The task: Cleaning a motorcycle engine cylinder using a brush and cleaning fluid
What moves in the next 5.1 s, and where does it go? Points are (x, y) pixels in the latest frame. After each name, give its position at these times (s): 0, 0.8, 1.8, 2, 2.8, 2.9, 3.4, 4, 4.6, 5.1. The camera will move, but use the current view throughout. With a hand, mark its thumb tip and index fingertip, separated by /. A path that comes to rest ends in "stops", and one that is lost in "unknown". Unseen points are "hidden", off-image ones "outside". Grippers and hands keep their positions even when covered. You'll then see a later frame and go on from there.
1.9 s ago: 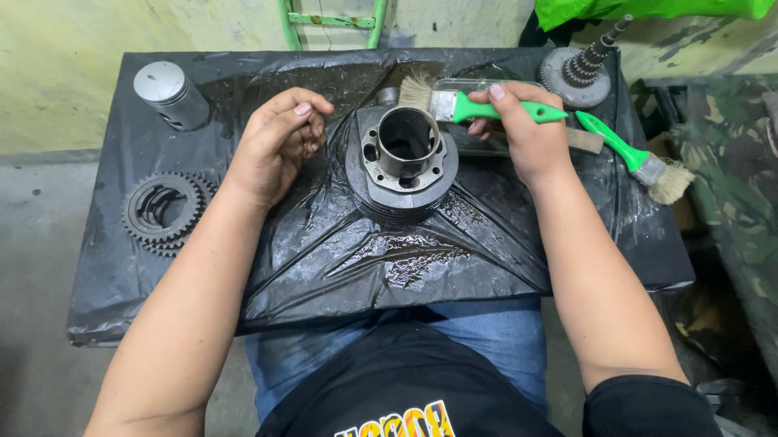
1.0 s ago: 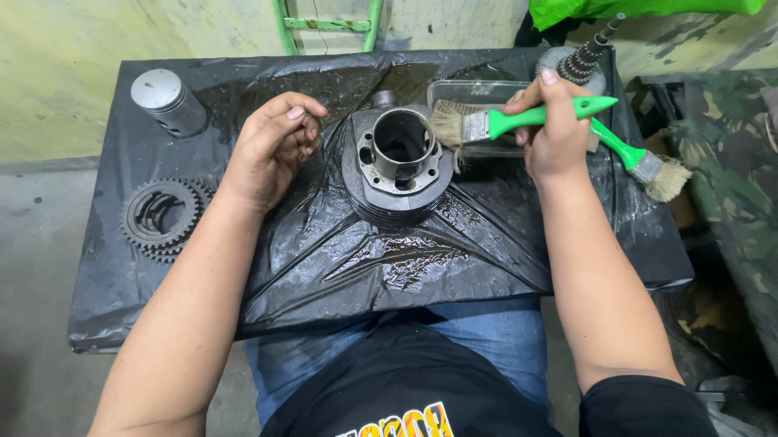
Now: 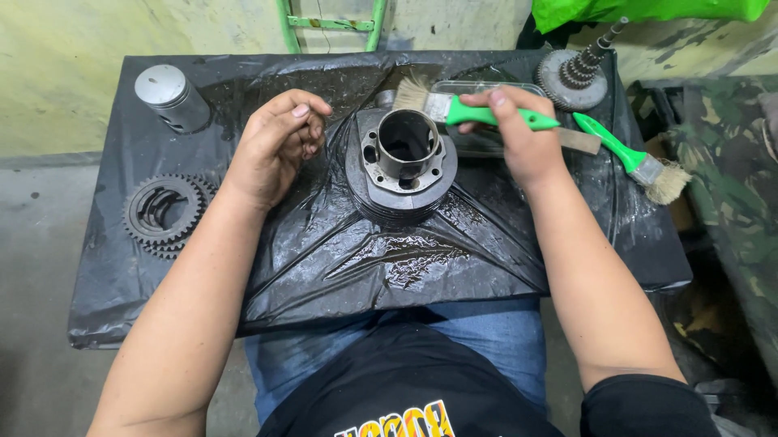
green-handled paintbrush: (470, 113) (518, 118) (489, 111) (501, 115) (514, 113) (486, 108) (517, 115) (525, 125) (519, 142) (523, 140)
right hand: (492, 91)/(465, 101) (550, 77)/(515, 108) (509, 82)/(481, 101) (523, 82)/(492, 108) (543, 74)/(505, 105) (506, 82)/(477, 97) (547, 73)/(514, 107) (561, 84)/(522, 119) (534, 107)/(508, 148) (544, 101)/(515, 143)

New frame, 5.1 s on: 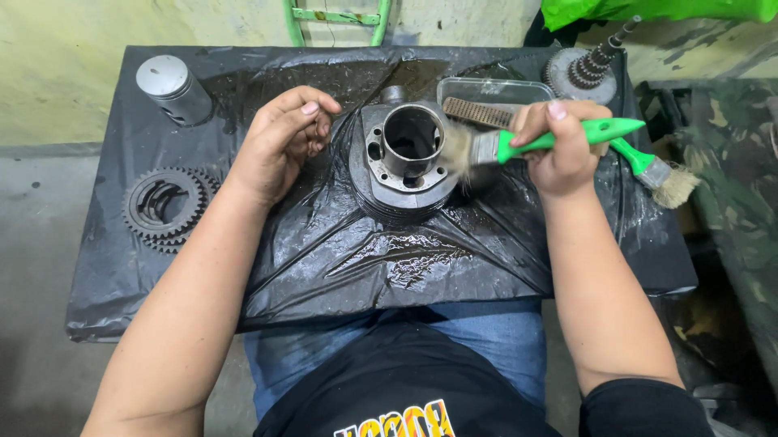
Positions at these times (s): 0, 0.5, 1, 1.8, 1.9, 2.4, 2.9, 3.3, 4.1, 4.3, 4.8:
green-handled paintbrush: (530, 141) (529, 147) (532, 148) (519, 153) (529, 143) (473, 181) (493, 161) (504, 150) (473, 167) (500, 157) (489, 164)
right hand: (553, 101)/(522, 144) (544, 113)/(519, 154) (559, 106)/(528, 151) (548, 120)/(516, 154) (564, 104)/(524, 141) (489, 165)/(461, 183) (540, 152)/(483, 152) (555, 106)/(512, 146) (501, 145)/(478, 157) (534, 109)/(514, 147) (507, 127)/(490, 151)

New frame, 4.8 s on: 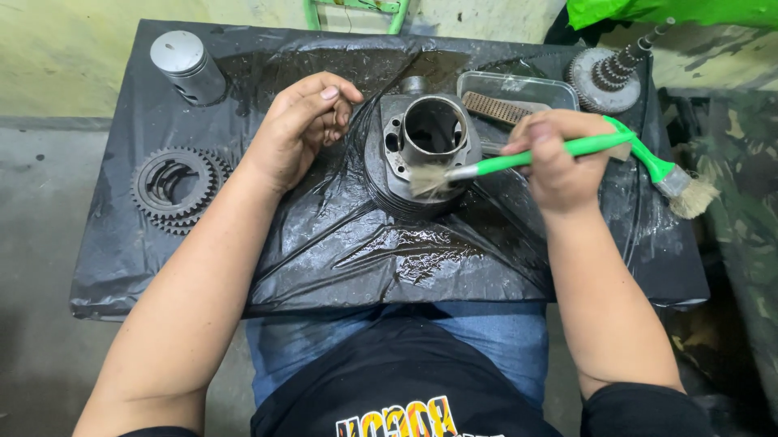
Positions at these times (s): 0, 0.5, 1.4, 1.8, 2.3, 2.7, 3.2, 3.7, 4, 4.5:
green-handled paintbrush: (511, 161) (520, 159) (505, 166) (510, 177) (544, 101) (507, 75) (474, 70) (475, 50) (465, 73) (481, 60)
left hand: (336, 92)/(356, 99) (334, 87)/(355, 97) (336, 89)/(357, 99) (320, 82)/(333, 89) (307, 73)/(318, 85) (307, 73)/(318, 84) (311, 75)/(322, 86) (314, 76)/(324, 88) (315, 78)/(327, 88) (318, 81)/(330, 90)
right hand: (533, 125)/(511, 148) (553, 118)/(536, 149) (528, 132)/(505, 160) (538, 151)/(514, 169) (558, 92)/(551, 84) (496, 69)/(496, 69) (461, 48)/(461, 71) (460, 29)/(488, 54) (454, 45)/(460, 74) (489, 9)/(473, 53)

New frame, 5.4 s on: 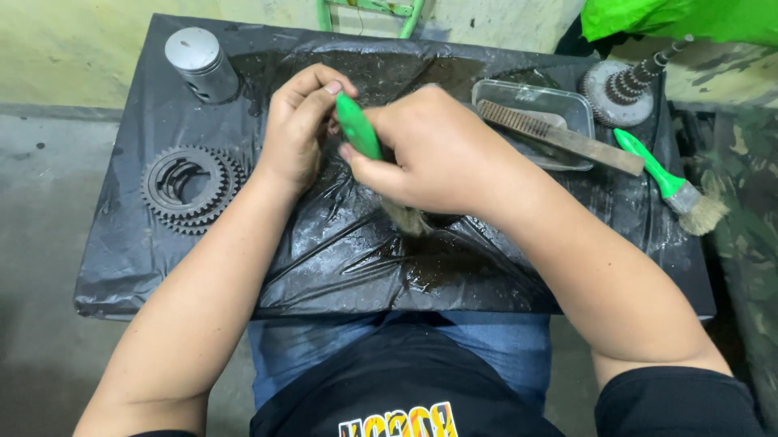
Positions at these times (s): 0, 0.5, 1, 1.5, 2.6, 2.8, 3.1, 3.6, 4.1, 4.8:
green-handled paintbrush: (377, 163) (380, 140) (364, 105) (365, 99) (392, 85) (394, 114) (367, 123) (373, 92) (365, 108) (367, 87)
left hand: (339, 86)/(351, 99) (346, 87)/(351, 100) (340, 88)/(339, 105) (343, 88)/(343, 104) (362, 94)/(369, 108) (360, 93)/(359, 108) (348, 106)/(358, 112) (355, 87)/(355, 103) (355, 95)/(361, 101) (359, 96)/(373, 94)
right hand: (348, 154)/(393, 163) (356, 119)/(378, 131) (343, 87)/(372, 92) (344, 88)/(376, 85) (363, 59)/(418, 85) (355, 95)/(407, 114) (335, 112)/(379, 118) (342, 68)/(393, 83) (338, 99)/(380, 111) (342, 78)/(389, 91)

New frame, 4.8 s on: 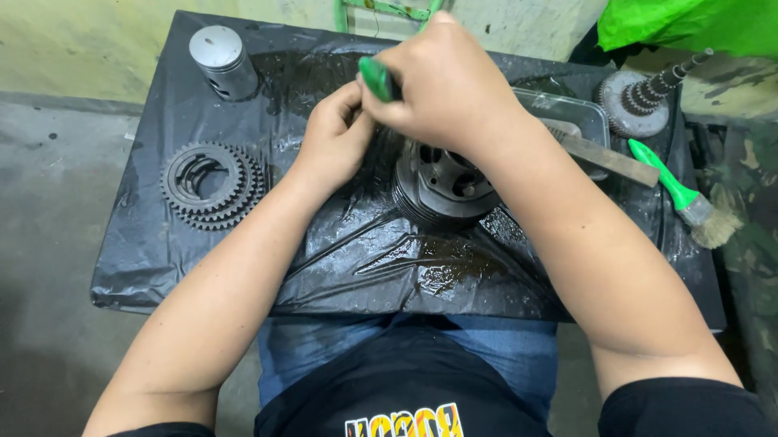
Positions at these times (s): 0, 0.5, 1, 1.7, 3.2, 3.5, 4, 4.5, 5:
green-handled paintbrush: (388, 92) (384, 126) (389, 132) (378, 135) (373, 111) (373, 99) (378, 117) (380, 152) (385, 112)
left hand: (378, 101)/(391, 99) (375, 120)/(391, 111) (371, 114)/(389, 102) (367, 119)/(382, 116) (361, 123)/(367, 122) (365, 116)/(375, 107) (370, 108)/(380, 107) (357, 121)/(353, 119) (365, 114)/(368, 120)
right hand: (364, 83)/(410, 97) (361, 124)/(404, 133) (365, 123)/(403, 130) (353, 132)/(390, 140) (354, 114)/(385, 129) (354, 100)/(383, 108) (355, 124)/(387, 136) (348, 144)/(393, 145) (365, 110)/(399, 118)

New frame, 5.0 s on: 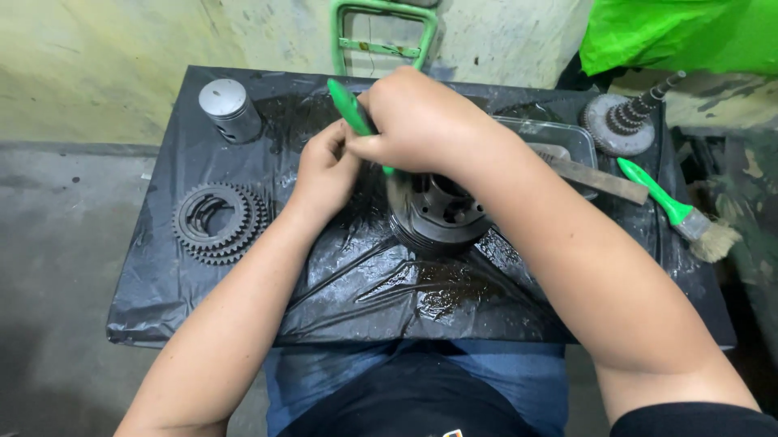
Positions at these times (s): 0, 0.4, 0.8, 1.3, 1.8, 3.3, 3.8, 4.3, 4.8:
green-handled paintbrush: (374, 143) (366, 148) (357, 145) (350, 176) (360, 182) (372, 152) (358, 125) (345, 136) (366, 164)
left hand: (359, 145)/(362, 150) (368, 153)/(367, 143) (375, 161)/(364, 134) (371, 145)/(370, 138) (369, 131)/(374, 133) (356, 157)/(350, 156) (359, 145)/(357, 152) (353, 153)/(357, 152) (350, 156)/(370, 137)
right hand: (356, 143)/(387, 148) (345, 151)/(377, 156) (346, 163)/(370, 157) (341, 180)/(363, 168) (340, 192)/(364, 185) (344, 150)/(388, 156) (347, 136)/(381, 130) (329, 150)/(364, 144) (349, 168)/(368, 174)

